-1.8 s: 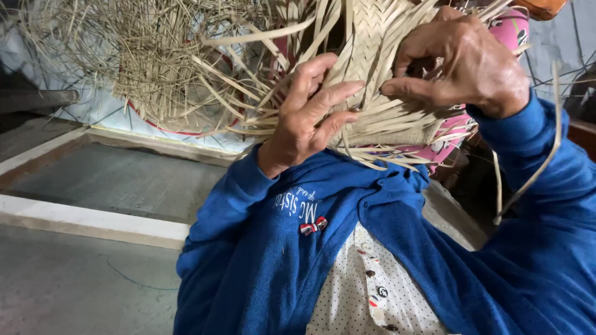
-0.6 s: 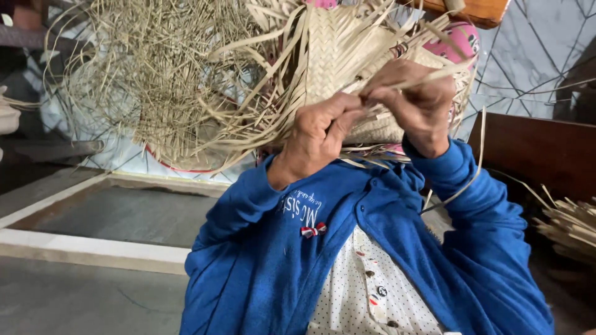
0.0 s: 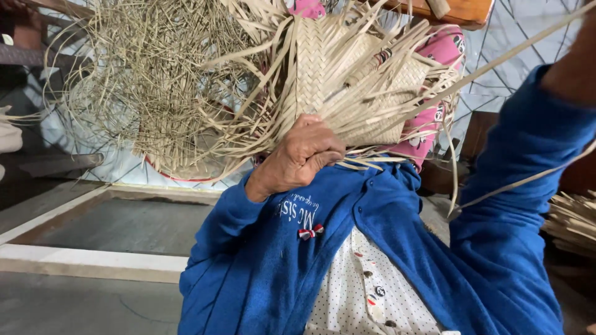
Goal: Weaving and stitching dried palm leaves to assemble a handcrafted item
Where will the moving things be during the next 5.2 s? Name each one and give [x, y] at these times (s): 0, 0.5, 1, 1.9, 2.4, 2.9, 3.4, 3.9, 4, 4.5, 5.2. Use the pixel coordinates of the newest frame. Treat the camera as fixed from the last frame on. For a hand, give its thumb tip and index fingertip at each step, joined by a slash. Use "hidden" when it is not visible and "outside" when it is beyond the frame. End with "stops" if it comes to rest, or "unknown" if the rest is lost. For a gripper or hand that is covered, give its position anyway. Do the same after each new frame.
wooden-handled weaving needle: [380, 60] [380, 60] [380, 60] [380, 60] [380, 60] [380, 60] [380, 60] [380, 60] [380, 60] [352, 80] [337, 84]
long dried palm strip: [456, 86] [360, 124] [398, 69] [332, 154] [313, 167] [335, 170] [321, 173] [314, 187] [307, 190] [331, 267] [308, 252]
left hand: [345, 154]/[348, 159] [351, 135]/[353, 138] [342, 161]/[342, 161] [329, 130]/[336, 139] [284, 82]/[287, 75] [335, 112]/[338, 107] [279, 61]/[283, 58] [255, 41]/[260, 36] [275, 61]/[280, 57] [298, 122]/[298, 128] [299, 120]/[300, 122]
right hand: [581, 3]/[578, 1] [366, 104]/[362, 113] unknown

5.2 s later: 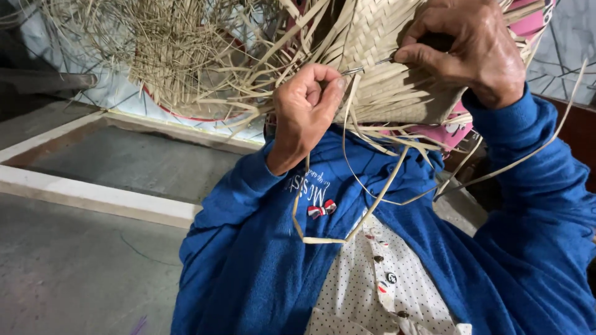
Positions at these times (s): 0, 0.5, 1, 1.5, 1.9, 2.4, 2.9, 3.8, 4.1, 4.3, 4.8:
wooden-handled weaving needle: [419, 50] [414, 50] [421, 49] [424, 46] [421, 46] [422, 46] [423, 46] [424, 46] [424, 45] [427, 44] [439, 44]
long dried palm strip: [326, 241] [325, 241] [327, 243] [325, 244] [325, 244] [324, 244] [326, 245] [327, 246] [327, 246] [327, 247] [327, 255]
left hand: [339, 83]/[339, 87] [340, 81]/[341, 84] [341, 80]/[343, 80] [342, 74]/[345, 73] [344, 76]/[343, 78] [348, 76]/[349, 76] [349, 73]/[349, 73] [349, 73]/[350, 76] [348, 74]/[348, 71] stops
right hand: [392, 54]/[407, 53] [394, 54]/[405, 54] [394, 52]/[407, 51] [392, 52]/[407, 52] [394, 49]/[409, 51] [397, 49]/[410, 48] [396, 50]/[412, 49] [399, 46]/[413, 48] stops

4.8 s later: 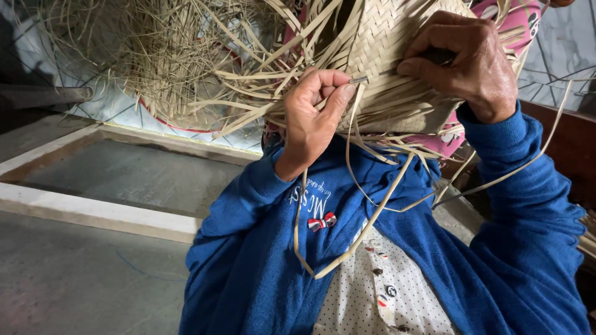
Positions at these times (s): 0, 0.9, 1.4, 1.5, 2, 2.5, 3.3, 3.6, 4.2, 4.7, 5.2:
woven palm-leaf basket: [389, 59] [387, 58] [397, 57] [394, 58] [392, 56] [394, 56] [398, 53] [399, 56] [414, 61] [423, 56] [410, 54]
wooden-handled weaving needle: [433, 60] [434, 63] [458, 56] [457, 56] [447, 61] [448, 61] [459, 53] [462, 53] [480, 53] [482, 58] [471, 63]
long dried palm strip: [328, 269] [328, 279] [361, 241] [330, 273] [343, 243] [338, 277] [336, 257] [366, 214] [354, 261] [337, 279] [371, 172]
left hand: [348, 86]/[348, 85] [352, 87]/[348, 83] [362, 86]/[359, 80] [360, 83]/[356, 79] [351, 87]/[340, 89] [352, 84]/[350, 85] [360, 78]/[333, 46] [370, 86]/[376, 72] [375, 85]/[356, 91] [383, 67]/[373, 72] [372, 73]/[335, 84]
right hand: [396, 64]/[408, 61] [393, 66]/[405, 65] [394, 61]/[401, 62] [397, 59]/[397, 61] [393, 66]/[397, 68] [401, 67]/[403, 69] [405, 62]/[403, 62] [409, 68]/[406, 63] [433, 65]/[434, 61] [443, 67]/[439, 64] outside

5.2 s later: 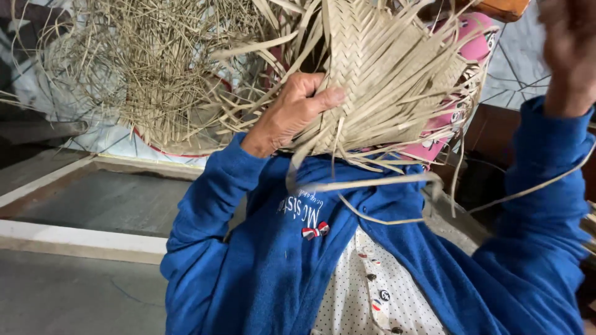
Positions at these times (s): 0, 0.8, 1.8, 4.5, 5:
woven palm-leaf basket: [372, 74] [367, 71] [372, 72] [380, 84] [374, 85]
wooden-handled weaving needle: [431, 78] [416, 86] [412, 86] hidden hidden
long dried palm strip: [359, 183] [340, 157] [322, 189] [305, 137] [391, 203]
left hand: [345, 92]/[312, 103] [325, 107]/[310, 83] [351, 73]/[319, 83] [353, 132]/[354, 116] [345, 136]/[350, 116]
right hand: [549, 11]/[540, 17] [381, 75]/[379, 77] [386, 70]/[388, 76] unknown

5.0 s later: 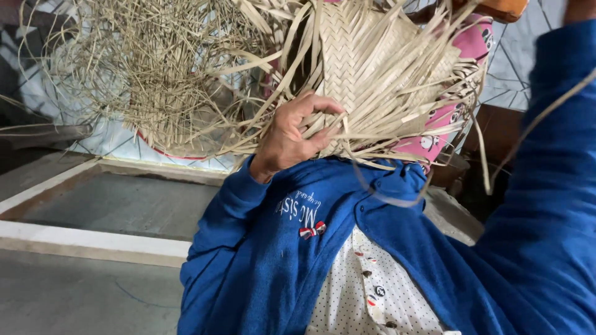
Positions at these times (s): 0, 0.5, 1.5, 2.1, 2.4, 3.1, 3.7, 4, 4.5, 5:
wooden-handled weaving needle: hidden hidden [430, 60] [415, 59] hidden hidden [453, 42] [448, 67] [440, 104] [433, 137]
long dried palm strip: [386, 197] [356, 222] [318, 219] [313, 218] [330, 181] [409, 70] hidden hidden hidden hidden
left hand: [340, 130]/[344, 110] [340, 124]/[341, 100] [345, 114]/[339, 92] [345, 106]/[330, 113] [349, 104]/[342, 104] [342, 108]/[320, 114] [349, 110]/[326, 112] [348, 107]/[357, 101] [335, 95]/[328, 110] [345, 110]/[335, 113]

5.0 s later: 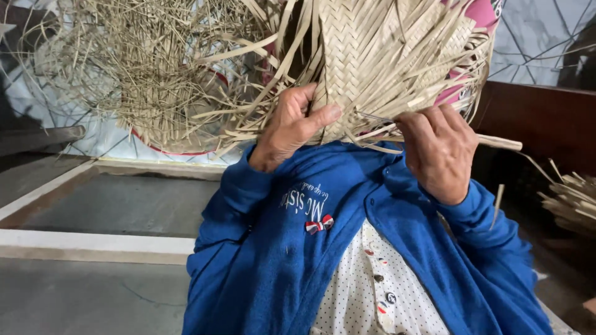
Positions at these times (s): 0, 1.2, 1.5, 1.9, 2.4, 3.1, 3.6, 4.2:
woven palm-leaf basket: [368, 65] [390, 90] [368, 80] [369, 81] [369, 83] [366, 76] stops
wooden-handled weaving needle: [438, 129] [422, 149] [413, 137] [400, 131] [449, 123] [449, 65] [432, 69] [413, 64]
long dried palm strip: hidden hidden hidden hidden [261, 225] [234, 213] [241, 208] [244, 208]
left hand: [346, 106]/[335, 110] [433, 49]/[413, 21] [327, 104]/[308, 81] [336, 108]/[331, 117] [341, 113]/[345, 100] [340, 109]/[344, 95] [341, 109]/[346, 91] [340, 109]/[340, 101]
right hand: [398, 124]/[397, 120] [397, 135]/[397, 135] [393, 124]/[387, 122] [386, 123]/[383, 126] [392, 120]/[380, 117] [422, 61]/[393, 74] [422, 63]/[392, 70] [409, 62]/[377, 68]

